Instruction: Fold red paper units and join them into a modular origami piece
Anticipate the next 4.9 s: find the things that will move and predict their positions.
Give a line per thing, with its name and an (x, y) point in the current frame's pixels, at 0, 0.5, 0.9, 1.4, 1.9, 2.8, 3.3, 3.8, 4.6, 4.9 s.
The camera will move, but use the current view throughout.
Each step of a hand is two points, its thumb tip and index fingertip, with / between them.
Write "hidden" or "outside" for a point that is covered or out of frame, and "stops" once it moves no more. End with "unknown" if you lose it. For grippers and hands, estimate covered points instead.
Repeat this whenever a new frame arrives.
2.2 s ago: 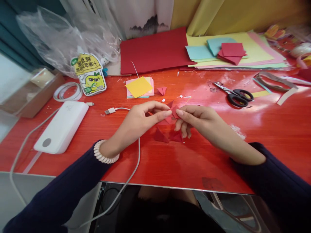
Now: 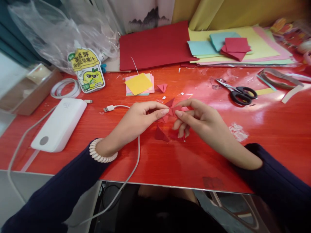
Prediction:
red folded paper unit: (166, 116) (155, 108) (157, 111) (159, 116) (159, 118) (159, 118) hidden hidden hidden hidden
red folded paper unit: (179, 111) (197, 91) (209, 87) (202, 96) (191, 85) stops
red folded paper unit: (170, 103) (170, 103) (170, 103) (170, 103) (170, 103) (171, 102) (183, 91) (188, 90) (176, 100) (176, 106)
red folded paper unit: (191, 108) (191, 108) (191, 108) (191, 108) (191, 108) (197, 107) (197, 93) (201, 98) (194, 108) (199, 108)
left hand: (169, 110)/(170, 115) (158, 105)/(158, 104) (157, 107)/(161, 107) (160, 115)/(157, 117) (149, 125)/(159, 118) (169, 108)/(169, 104) (175, 94)/(181, 94) (183, 102)/(182, 103) (180, 109)/(180, 109) (180, 114)/(173, 117)
right hand: (173, 113)/(174, 112) (199, 89)/(201, 95) (212, 86)/(213, 89) (203, 94)/(201, 88) (217, 106)/(197, 96) (190, 114)/(188, 112) (196, 94)/(190, 91) (198, 97)/(197, 99) (190, 111)/(191, 103) (190, 110)/(191, 109)

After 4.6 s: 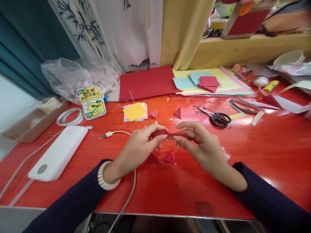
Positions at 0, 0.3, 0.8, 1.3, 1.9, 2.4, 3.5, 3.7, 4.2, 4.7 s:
red folded paper unit: (160, 133) (162, 138) (166, 139) (168, 138) (170, 140) (170, 139) (172, 136) (172, 137) (169, 130) (169, 131)
red folded paper unit: (179, 135) (182, 135) (182, 137) (185, 130) (184, 138) (181, 136) (178, 136) (176, 138) (174, 130) (174, 131)
left hand: (168, 136)/(169, 135) (169, 140)/(163, 142) (170, 142)/(171, 136) (171, 142)/(173, 140) (171, 144)/(176, 140) (171, 143)/(172, 140) (169, 137)/(173, 142) (170, 139)/(174, 141) (167, 132)/(169, 130) (166, 132)/(171, 129)
right hand: (176, 137)/(176, 131) (176, 137)/(176, 136) (176, 141)/(175, 139) (179, 133)/(178, 132) (180, 140)/(176, 140) (179, 136)/(177, 138) (178, 132)/(185, 147) (176, 134)/(185, 149) (175, 131)/(178, 141) (173, 132)/(178, 144)

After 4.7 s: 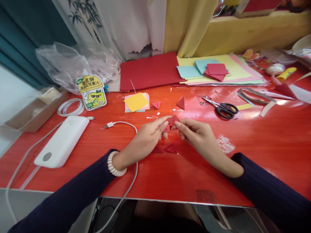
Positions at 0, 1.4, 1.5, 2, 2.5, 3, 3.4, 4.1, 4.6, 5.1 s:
red folded paper unit: (181, 103) (188, 110) (185, 113) (184, 115) (178, 117) (176, 119) (177, 119) (180, 121) (188, 114) (188, 115)
red folded paper unit: (171, 122) (162, 115) (162, 117) (161, 122) (161, 121) (166, 126) (167, 125) (166, 127) (167, 122) (164, 126)
red folded paper unit: (176, 121) (160, 129) (158, 131) (159, 135) (161, 133) (170, 136) (172, 135) (166, 139) (170, 136) (169, 128)
left hand: (168, 122)/(173, 120) (167, 120)/(167, 111) (167, 119)/(166, 113) (167, 120)/(165, 119) (166, 117)/(166, 114) (170, 121)/(169, 117) (170, 121)/(169, 116) (169, 122)/(174, 123) (172, 124)/(169, 118) (171, 128)/(172, 128)
right hand: (175, 122)/(180, 135) (193, 106)/(186, 102) (191, 106)/(186, 102) (182, 115)/(188, 113) (178, 119)/(179, 121) (177, 120)/(178, 117) (179, 117)/(181, 116) (179, 118)/(184, 118) (179, 117)/(179, 117) (184, 114)/(182, 114)

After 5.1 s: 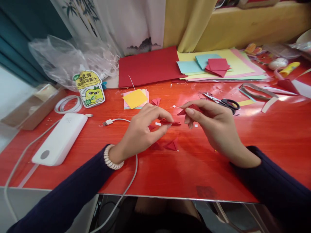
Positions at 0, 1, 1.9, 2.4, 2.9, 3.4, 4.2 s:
red folded paper unit: (190, 110) (178, 121) (175, 127) (173, 125) (177, 123) (185, 112) (186, 112)
left hand: (171, 124)/(172, 125) (171, 118)/(171, 113) (172, 125)/(172, 123) (171, 123)/(172, 121) (172, 125)/(171, 122) (172, 126)/(171, 118) (172, 123)/(173, 118)
right hand: (185, 110)/(183, 110) (175, 118)/(179, 129) (170, 125)/(173, 132) (169, 120)/(182, 138) (174, 120)/(188, 132) (183, 110)/(182, 106) (181, 117)/(182, 121)

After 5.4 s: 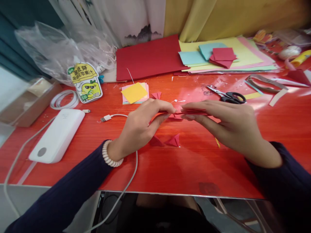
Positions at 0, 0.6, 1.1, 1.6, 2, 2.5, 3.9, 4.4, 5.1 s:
red folded paper unit: (192, 111) (196, 103) (185, 109) (181, 113) (180, 118) (179, 121) (176, 125) (173, 133) (177, 125)
red folded paper unit: (164, 115) (164, 115) (162, 113) (164, 113) (166, 116) (169, 119) (156, 101) (158, 104) (165, 120)
red folded paper unit: hidden hidden hidden hidden hidden hidden (163, 115) (169, 115) (171, 123)
left hand: (169, 115)/(176, 115) (172, 119)/(177, 109) (172, 117)/(178, 108) (171, 115)/(178, 106) (175, 119)/(179, 111) (173, 118)/(176, 113) (159, 104)/(161, 95) (164, 105)/(158, 103) (177, 118)/(171, 122)
right hand: (190, 115)/(178, 111) (190, 109)/(188, 97) (186, 114)/(183, 106) (184, 116)/(179, 108) (179, 119)/(174, 114) (176, 117)/(183, 130) (174, 123)/(176, 125) (170, 133)/(173, 135) (176, 129)/(178, 132)

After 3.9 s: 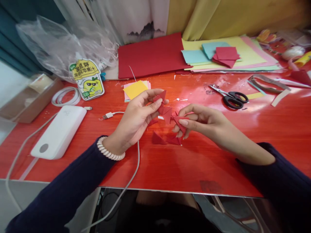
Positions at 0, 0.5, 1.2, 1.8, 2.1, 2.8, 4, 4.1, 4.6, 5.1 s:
red folded paper unit: (179, 123) (176, 131) (179, 123) (188, 113) (193, 109) (184, 116) (180, 121) (181, 124) (185, 124) (185, 124)
red folded paper unit: (159, 99) (161, 102) (168, 118) (167, 100) (162, 99) (165, 102) (162, 100) stops
red folded paper unit: (166, 113) (172, 114) (174, 121) (177, 112) (176, 104) (175, 109) (171, 112) stops
left hand: (161, 102)/(164, 93) (167, 103)/(161, 101) (180, 117)/(174, 120) (173, 107)/(165, 104) (166, 104)/(158, 103) (174, 107)/(167, 108) (172, 108)/(170, 113) (171, 108)/(169, 112) (172, 109)/(167, 115) (170, 109)/(165, 115)
right hand: (177, 121)/(179, 123) (173, 131)/(176, 133) (178, 127)/(181, 130) (187, 106)/(189, 113) (191, 106)/(194, 110) (180, 113)/(180, 117) (175, 124)/(175, 126) (177, 120)/(177, 125) (179, 116)/(178, 123) (179, 116)/(177, 123)

